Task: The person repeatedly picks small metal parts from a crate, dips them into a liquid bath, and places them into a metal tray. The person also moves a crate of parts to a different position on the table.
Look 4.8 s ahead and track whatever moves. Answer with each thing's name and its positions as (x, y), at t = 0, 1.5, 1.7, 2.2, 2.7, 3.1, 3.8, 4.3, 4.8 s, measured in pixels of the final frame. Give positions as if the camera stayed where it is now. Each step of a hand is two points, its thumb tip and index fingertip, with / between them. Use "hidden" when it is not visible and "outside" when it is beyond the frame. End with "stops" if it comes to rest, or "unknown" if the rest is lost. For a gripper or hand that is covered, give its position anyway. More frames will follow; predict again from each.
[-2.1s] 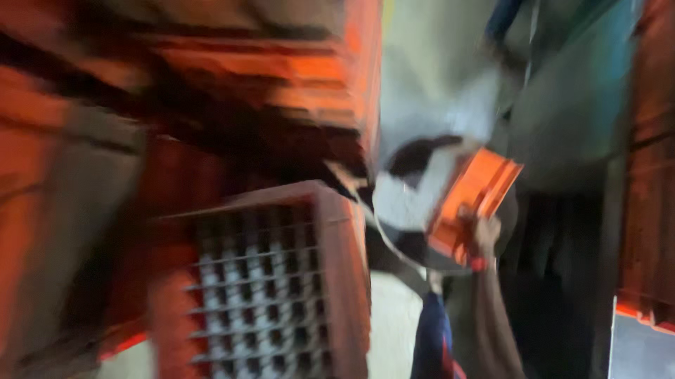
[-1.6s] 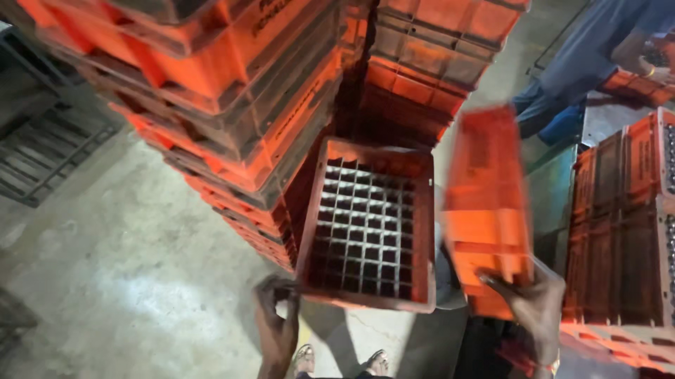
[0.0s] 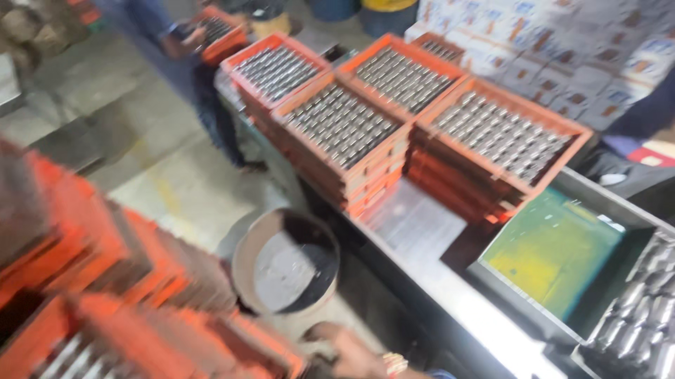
faded red crate of metal parts: (498, 137) (487, 139) (470, 158) (426, 225) (426, 213) stops
bright orange crate of metal parts: (401, 76) (401, 76) (401, 76) (401, 76) (401, 76) (402, 79) (420, 95) (462, 121) (506, 134)
left hand: (259, 341)/(245, 336) (511, 94)/(495, 97) (493, 111)/(478, 115) (449, 162)/(439, 163) (386, 154)/(372, 149) (382, 157)/(362, 150) (379, 151)/(352, 150) stops
right hand: (321, 356)/(312, 342) (575, 137)/(570, 144) (562, 161)/(555, 167) (530, 236)/(524, 240) (439, 149)/(436, 120) (407, 134)/(402, 125) (417, 151)/(416, 148) (478, 191)/(461, 182) (524, 218)/(512, 211)

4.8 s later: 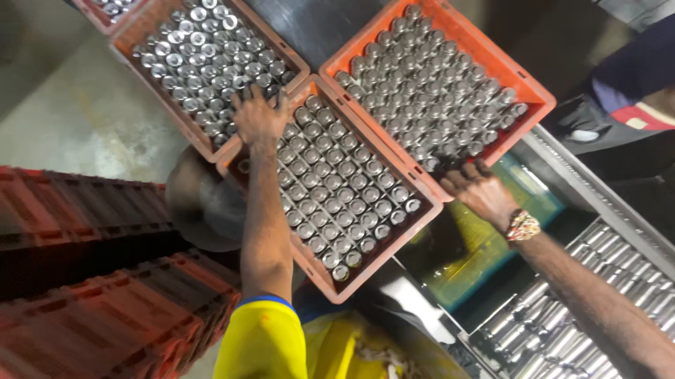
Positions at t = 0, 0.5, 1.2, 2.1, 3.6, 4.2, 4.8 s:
bunch of steel cylinders: hidden (405, 207) (414, 226) (467, 261) hidden hidden hidden
bunch of steel cylinders: hidden hidden hidden hidden hidden (391, 206) (403, 285)
left hand: (284, 89)/(251, 86) (381, 226)/(409, 220) (393, 241)/(414, 238) (318, 227)/(327, 214) (356, 241)/(372, 226) (365, 208)/(382, 212) (374, 285)/(415, 278)
right hand: (455, 188)/(444, 178) (442, 219)/(443, 205) (392, 279)/(448, 276) (465, 257)/(479, 257) (569, 265)/(577, 260) (412, 292)/(415, 293) (400, 288)/(434, 271)

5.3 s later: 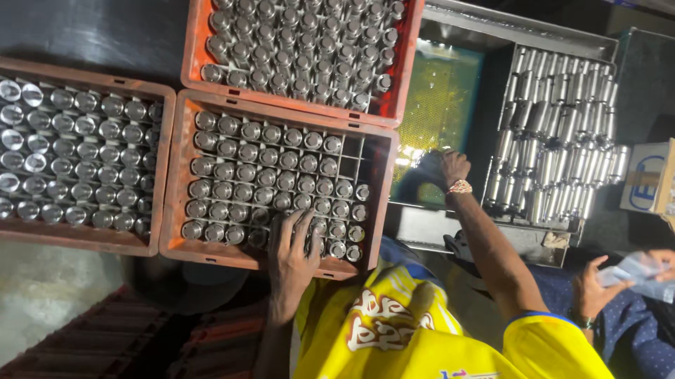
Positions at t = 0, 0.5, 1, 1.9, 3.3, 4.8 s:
bunch of steel cylinders: (435, 163) (504, 115) (559, 76) hidden hidden hidden
bunch of steel cylinders: hidden hidden hidden (324, 154) (449, 150) hidden
left hand: (316, 229)/(310, 210) (290, 228)/(292, 220) (279, 231)/(280, 221) (313, 164)/(327, 159) (287, 234)/(287, 223) (311, 199)/(318, 177)
right hand: (436, 164)/(449, 155) (500, 122)/(506, 128) (543, 77)/(570, 73) (407, 204)/(411, 202) (448, 153)/(446, 151) (458, 181)/(459, 181)

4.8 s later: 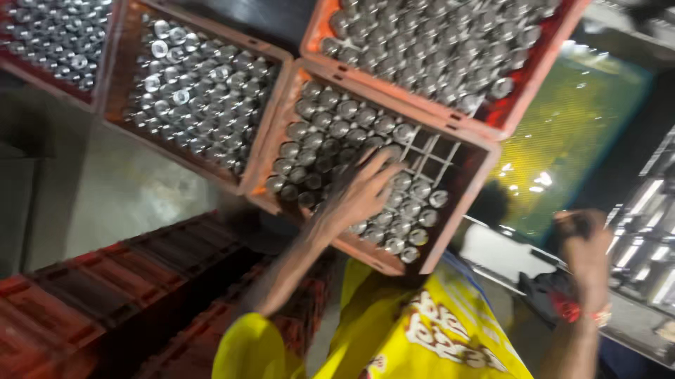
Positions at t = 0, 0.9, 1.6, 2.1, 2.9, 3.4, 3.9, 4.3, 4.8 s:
bunch of steel cylinders: (397, 145) (397, 137) (540, 191) (541, 179) outside outside hidden hidden hidden
bunch of steel cylinders: hidden hidden hidden hidden hidden hidden hidden (381, 129) (446, 233)
left hand: (387, 188)/(401, 168) (378, 147)/(402, 144) (373, 212)/(375, 191) (354, 211)/(358, 198) (328, 203)/(331, 199) (329, 204)/(332, 197) (397, 193)/(405, 170) (364, 147)/(377, 142) (426, 256)/(448, 246)
right hand: (565, 218)/(566, 219) (485, 225)/(510, 215) (545, 186)/(569, 177) (537, 191)/(564, 172) outside outside (641, 152)/(666, 148) (480, 225)/(484, 222) (439, 257)/(490, 221)

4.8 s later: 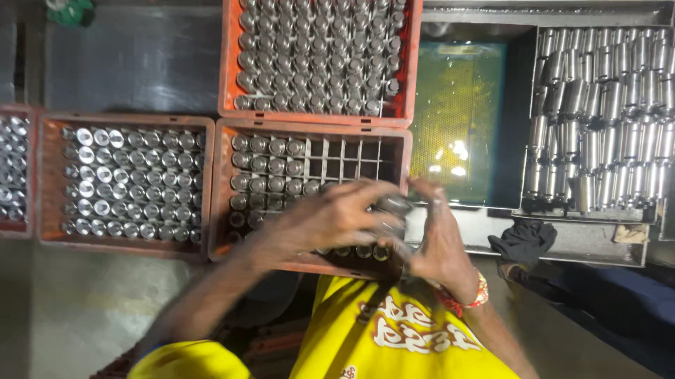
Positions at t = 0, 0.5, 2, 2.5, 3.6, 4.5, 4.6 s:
bunch of steel cylinders: (392, 216) (480, 164) (632, 52) hidden hidden hidden hidden
bunch of steel cylinders: hidden hidden hidden hidden (355, 196) (472, 148) (469, 154)
left hand: (386, 243)/(397, 226) (336, 241)/(336, 227) (308, 257)/(309, 243) (337, 204)/(333, 182) (323, 214)/(343, 215) (334, 239)/(334, 229) (330, 239)/(332, 227)
right hand: (398, 239)/(420, 191) (477, 153)/(483, 137) (609, 46)/(660, 32) (545, 138)/(550, 136) (398, 231)/(415, 176) (475, 159)/(481, 149) (472, 164)/(476, 158)

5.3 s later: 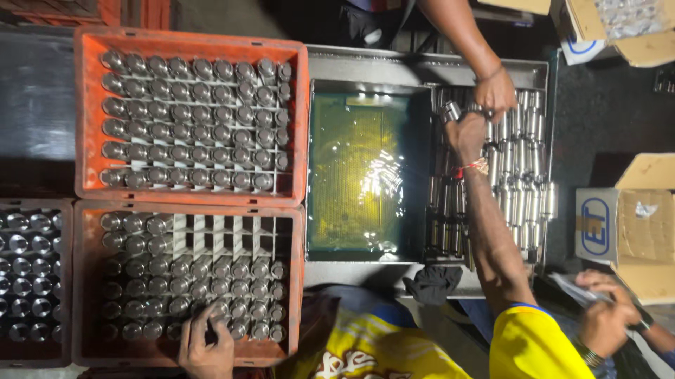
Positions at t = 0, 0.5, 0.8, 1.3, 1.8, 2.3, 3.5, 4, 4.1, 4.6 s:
bunch of steel cylinders: (451, 112) (455, 123) (484, 113) hidden hidden hidden hidden hidden hidden hidden
bunch of steel cylinders: hidden hidden hidden hidden (172, 221) (170, 222) (378, 196) (529, 100) (517, 106) (489, 116)
left hand: (212, 316)/(213, 304) (212, 318)/(212, 306) (213, 314)/(214, 304) (229, 313)/(216, 301) (166, 243)/(177, 225) (161, 241)/(165, 236) (227, 309)/(225, 296) (211, 309)/(211, 297) (209, 309)/(208, 297) (211, 310)/(207, 300)
right hand: (448, 106)/(464, 112) (438, 122)/(464, 116) (474, 113)/(487, 111) (467, 126)/(481, 108) (353, 243)/(358, 238) (325, 267)/(340, 247) (380, 214)/(388, 189) (520, 104)/(517, 114) (517, 98)/(522, 107) (472, 117)/(507, 107)

